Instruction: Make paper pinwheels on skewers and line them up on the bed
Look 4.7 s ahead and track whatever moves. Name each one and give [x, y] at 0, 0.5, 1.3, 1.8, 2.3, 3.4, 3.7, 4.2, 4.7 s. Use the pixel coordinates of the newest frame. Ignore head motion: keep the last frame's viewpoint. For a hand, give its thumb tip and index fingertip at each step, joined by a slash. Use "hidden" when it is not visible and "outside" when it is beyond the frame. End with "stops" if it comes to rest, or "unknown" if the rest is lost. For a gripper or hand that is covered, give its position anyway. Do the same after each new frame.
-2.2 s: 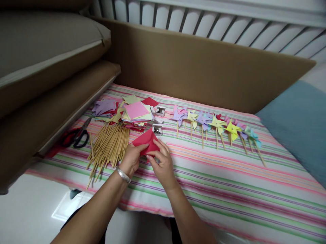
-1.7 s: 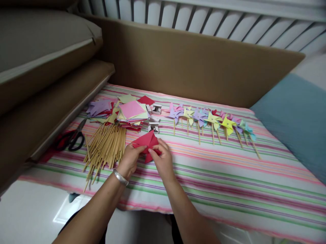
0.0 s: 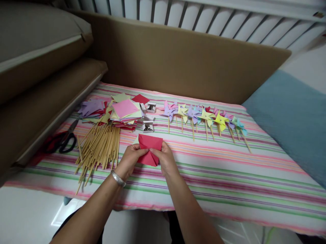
red paper pinwheel: [150, 149] [137, 143] [136, 143] [143, 146] [145, 148] [154, 157] [153, 150] [146, 146] [138, 145]
left hand: [151, 149]/[149, 148] [137, 142]/[135, 141] [136, 143]/[135, 143] [144, 150]/[143, 149] [145, 153]/[143, 154] [150, 158]/[150, 153] [152, 150]/[153, 147] [147, 147]/[145, 146] [139, 145]/[135, 145]
right hand: [151, 147]/[153, 141] [151, 153]/[143, 149] [146, 155]/[141, 153] [145, 151]/[145, 152] [146, 153]/[146, 154] [152, 158]/[153, 151] [155, 148]/[157, 142] [152, 146]/[155, 141] [148, 154]/[144, 153]

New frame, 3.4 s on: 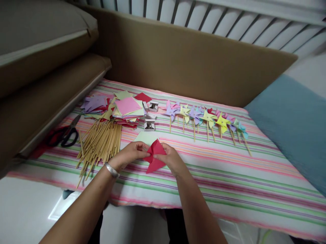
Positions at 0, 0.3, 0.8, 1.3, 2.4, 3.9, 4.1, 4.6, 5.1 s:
red paper pinwheel: [155, 155] [155, 148] [147, 144] [140, 142] [146, 148] [152, 148] [150, 147] [136, 141] [139, 142]
left hand: [151, 155]/[151, 151] [154, 148]/[154, 145] [148, 145]/[147, 144] [140, 142]/[137, 142] [148, 150]/[147, 150] [155, 147]/[156, 143] [152, 146]/[151, 144] [138, 139]/[136, 138] [141, 141]/[139, 140]
right hand: [153, 155]/[154, 149] [156, 147]/[158, 140] [154, 144]/[156, 139] [150, 152]/[145, 151] [151, 150]/[150, 152] [155, 146]/[157, 139] [153, 145]/[156, 139] [149, 152]/[143, 148] [147, 151]/[145, 151]

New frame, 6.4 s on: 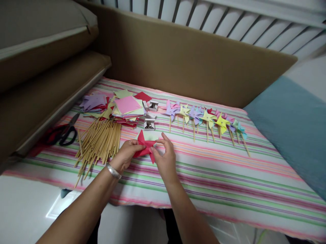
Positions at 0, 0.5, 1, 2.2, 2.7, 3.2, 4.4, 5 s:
red paper pinwheel: [146, 147] [148, 147] [130, 134] [101, 130] [103, 133] [103, 133] [138, 137] [151, 140]
small metal pin: hidden hidden hidden hidden hidden hidden [164, 146] [156, 144]
left hand: [148, 146]/[146, 146] [149, 146]/[147, 145] [133, 134]/[132, 132] [101, 130]/[105, 126] [103, 132]/[107, 128] [104, 132]/[106, 129] [141, 138]/[140, 136] [154, 141]/[153, 138]
right hand: [153, 147]/[156, 141] [150, 148]/[152, 148] [153, 141]/[152, 138] [147, 125]/[149, 125] unknown

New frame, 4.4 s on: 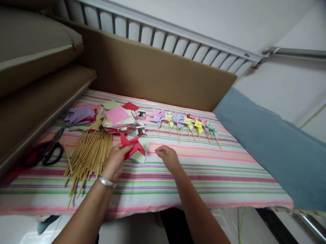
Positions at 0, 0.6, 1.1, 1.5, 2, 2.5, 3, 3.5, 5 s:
red paper pinwheel: [132, 145] [144, 146] [146, 148] [145, 148] [147, 148] [146, 150] [145, 151] [142, 150] [83, 131]
small metal pin: [156, 150] [149, 149] [149, 150] [148, 149] [149, 150] [149, 151] [148, 151] hidden hidden
left hand: [135, 145]/[133, 144] [147, 146]/[146, 144] [150, 148]/[149, 146] [149, 148]/[148, 145] [150, 149]/[149, 146] [150, 150]/[149, 148] [148, 152]/[148, 150] [147, 150]/[146, 146] [86, 131]/[84, 126]
right hand: [157, 152]/[155, 152] [151, 150]/[149, 150] [150, 150]/[149, 151] [150, 150]/[149, 151] [150, 150]/[150, 151] [149, 151]/[151, 152] [148, 151]/[149, 151] [147, 150]/[148, 149] [111, 145]/[114, 148]

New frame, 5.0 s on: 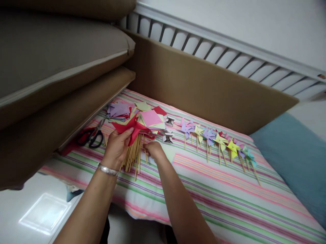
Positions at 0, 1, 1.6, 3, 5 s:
red paper pinwheel: [132, 128] [203, 162] [206, 161] [202, 160] [195, 153]
wooden skewer: [146, 155] [203, 155] [204, 156] [198, 154] [208, 165]
left hand: [135, 129]/[133, 124] [186, 160]/[184, 160] [184, 157]/[186, 157] [181, 155]/[182, 156] [181, 149]/[172, 144]
right hand: [142, 144]/[145, 148] [189, 156]/[185, 154] [187, 156]/[183, 156] [183, 159]/[182, 155] [190, 166]/[187, 159]

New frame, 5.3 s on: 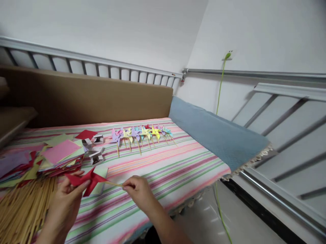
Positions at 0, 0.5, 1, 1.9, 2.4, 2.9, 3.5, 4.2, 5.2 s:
red paper pinwheel: [89, 180] [118, 189] [133, 177] [159, 140] [165, 132] stops
wooden skewer: [113, 184] [137, 198] [150, 192] [165, 151] [168, 141] stops
pale green paper square: [97, 183] [97, 183] [97, 183] [97, 183] [97, 183] [97, 183] [97, 183] [97, 181] [97, 174]
left hand: [92, 181]/[84, 172] [117, 190]/[107, 177] [125, 185]/[115, 173] [105, 206]/[103, 197] [106, 204]/[106, 197] [103, 206]/[107, 198] [53, 162]/[54, 158] [89, 199]/[94, 182] [89, 182]/[91, 180]
right hand: [125, 188]/[121, 188] [142, 203]/[140, 202] [154, 196]/[153, 197] unknown

